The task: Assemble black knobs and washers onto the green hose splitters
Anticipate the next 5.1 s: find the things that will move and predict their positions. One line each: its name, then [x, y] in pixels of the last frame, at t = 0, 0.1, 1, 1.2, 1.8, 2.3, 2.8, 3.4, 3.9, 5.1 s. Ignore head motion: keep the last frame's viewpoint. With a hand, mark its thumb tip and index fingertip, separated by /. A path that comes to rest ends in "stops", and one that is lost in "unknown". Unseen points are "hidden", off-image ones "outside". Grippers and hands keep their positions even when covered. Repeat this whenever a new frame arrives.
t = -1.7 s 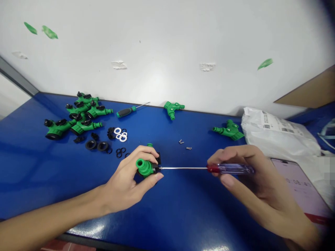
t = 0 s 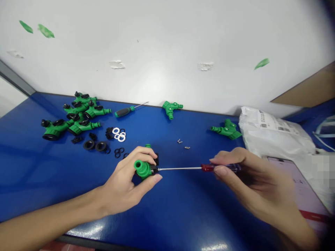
red and purple screwdriver: [206, 167] [207, 169] [206, 168] [206, 170] [205, 170] [209, 174] [207, 175] [205, 169] [205, 171] [182, 156]
left hand: [158, 174]/[157, 167] [158, 175]/[157, 168] [156, 174]/[155, 167] [156, 173]/[155, 166] [156, 174]/[155, 166] [158, 177]/[157, 169] [157, 176]/[157, 169] [156, 174]/[156, 167] [155, 173]/[156, 165] [151, 166]/[143, 155]
right hand: [212, 164]/[211, 166] [211, 163]/[208, 164] [208, 173]/[210, 164] [206, 170]/[211, 169] [209, 166]/[209, 169] [220, 169]/[212, 173] [219, 168]/[214, 178] [208, 169]/[207, 167] [208, 174]/[210, 170] [182, 157]/[185, 159]

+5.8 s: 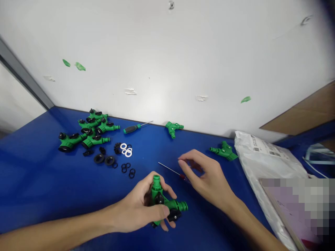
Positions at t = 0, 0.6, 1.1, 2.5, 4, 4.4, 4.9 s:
green hose splitter with black knobs: [163, 204] [159, 201] [159, 199] [156, 178] [165, 201] [161, 209] [161, 204]
white washer: [128, 153] [128, 153] [128, 154] [183, 167] [145, 152] [143, 153] [140, 153]
black O-ring: [128, 165] [128, 165] [128, 165] [128, 165] [128, 165] [127, 164] [150, 157]
left hand: [175, 206]/[163, 191] [174, 208]/[162, 187] [167, 203]/[161, 185] [153, 161]/[152, 169] [171, 213]/[167, 194] [167, 217]/[165, 198] [169, 205]/[167, 192]
right hand: [178, 159]/[177, 162] [119, 155]/[116, 150] [129, 157]/[127, 154] [183, 165]/[184, 163] [146, 154]/[145, 157] [129, 165]/[125, 165] [147, 160]/[149, 160]

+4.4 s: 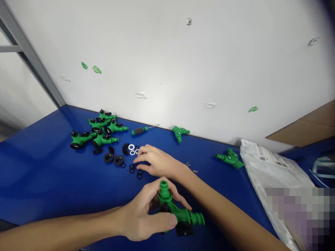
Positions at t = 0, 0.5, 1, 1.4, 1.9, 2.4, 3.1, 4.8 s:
green hose splitter with black knobs: [175, 211] [174, 207] [173, 204] [167, 215] [162, 214] [161, 221] [165, 227] [156, 195]
black O-ring: [136, 165] [160, 160] [178, 181] [178, 194] [177, 194] [176, 193] hidden hidden
left hand: [183, 219]/[177, 201] [183, 207]/[178, 195] [185, 210]/[183, 206] [182, 219]/[180, 218] [175, 185]/[167, 209] [167, 187]/[162, 219] [172, 195]/[166, 232] [165, 166]/[162, 184]
right hand: [138, 167]/[134, 167] [157, 162]/[159, 162] [180, 187]/[178, 184] [177, 196]/[171, 191] [175, 190]/[169, 187] [183, 199]/[169, 191] [183, 206]/[166, 197] outside

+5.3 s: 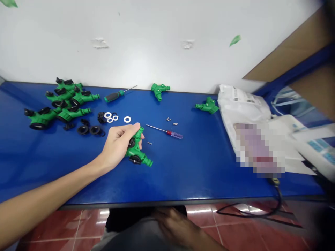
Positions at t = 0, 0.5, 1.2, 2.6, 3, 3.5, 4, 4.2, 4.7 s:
green hose splitter with black knobs: [137, 150] [136, 148] [136, 144] [133, 146] [134, 149] [135, 149] [144, 149] [148, 154] [147, 155]
black O-ring: hidden hidden [131, 116] hidden [135, 123] [136, 125] [138, 126] [145, 132] [145, 132]
left hand: [143, 122]/[144, 138] [144, 122]/[145, 138] [136, 117]/[140, 136] [131, 116]/[138, 138] [132, 119]/[140, 140] [133, 119]/[142, 138] [151, 136]/[146, 134] [156, 142]/[150, 134] [155, 144]/[150, 134]
right hand: [159, 222]/[150, 217] [167, 218]/[161, 216] [132, 118]/[133, 117] [135, 122]/[121, 116] [135, 125]/[128, 128] [137, 123]/[136, 129] [139, 119]/[140, 125] [136, 109]/[137, 115] [118, 114]/[115, 114]

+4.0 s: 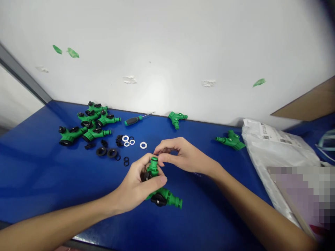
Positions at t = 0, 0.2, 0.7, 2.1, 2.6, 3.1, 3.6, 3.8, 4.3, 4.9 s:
green hose splitter with black knobs: [159, 190] [162, 196] [161, 197] [150, 172] [148, 171] [150, 175] [151, 180] [151, 179] [152, 179] [153, 176]
black O-ring: [154, 160] [160, 168] [161, 167] [144, 150] [140, 150] [143, 152] [147, 154] stops
black O-ring: [131, 138] [131, 138] [132, 138] [177, 171] [169, 169] [173, 175] [176, 184] [176, 182] [176, 183] [176, 177]
left hand: [168, 176]/[161, 169] [173, 184]/[165, 170] [172, 185]/[166, 171] [157, 157]/[151, 152] [155, 156]/[146, 153] [156, 155]/[150, 157] [157, 157]/[155, 160] [157, 156]/[155, 159] [159, 157]/[154, 159] [161, 157]/[154, 161]
right hand: [156, 154]/[156, 158] [153, 140]/[152, 145] [133, 139]/[131, 140] [175, 171]/[176, 170] [167, 167]/[172, 173] [172, 179]/[169, 173] [173, 195]/[169, 181] [174, 193]/[168, 179] [175, 191]/[167, 179] [178, 180]/[172, 176]

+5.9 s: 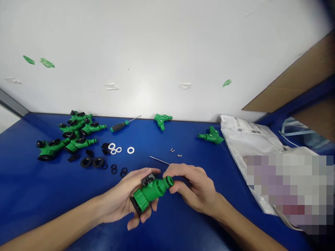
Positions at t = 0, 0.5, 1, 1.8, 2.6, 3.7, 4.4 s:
green hose splitter with black knobs: [151, 191] [153, 182] [156, 177] [148, 165] [150, 162] [149, 163] [139, 159]
black O-ring: [136, 162] [138, 162] [140, 163] [130, 158] [130, 163] hidden hidden
black O-ring: [169, 182] [170, 170] [169, 161] [163, 150] [155, 140] [149, 141] [143, 140]
left hand: [151, 167]/[161, 171] [150, 167]/[159, 168] [155, 173]/[148, 163] [152, 173]/[141, 156] [152, 172]/[145, 157] [141, 161]/[144, 149] [137, 146]/[138, 144]
right hand: [170, 185]/[164, 182] [171, 172]/[162, 166] [171, 159]/[164, 149] [153, 181]/[155, 156] [158, 178]/[160, 160] [160, 179]/[159, 164] [163, 169]/[160, 169]

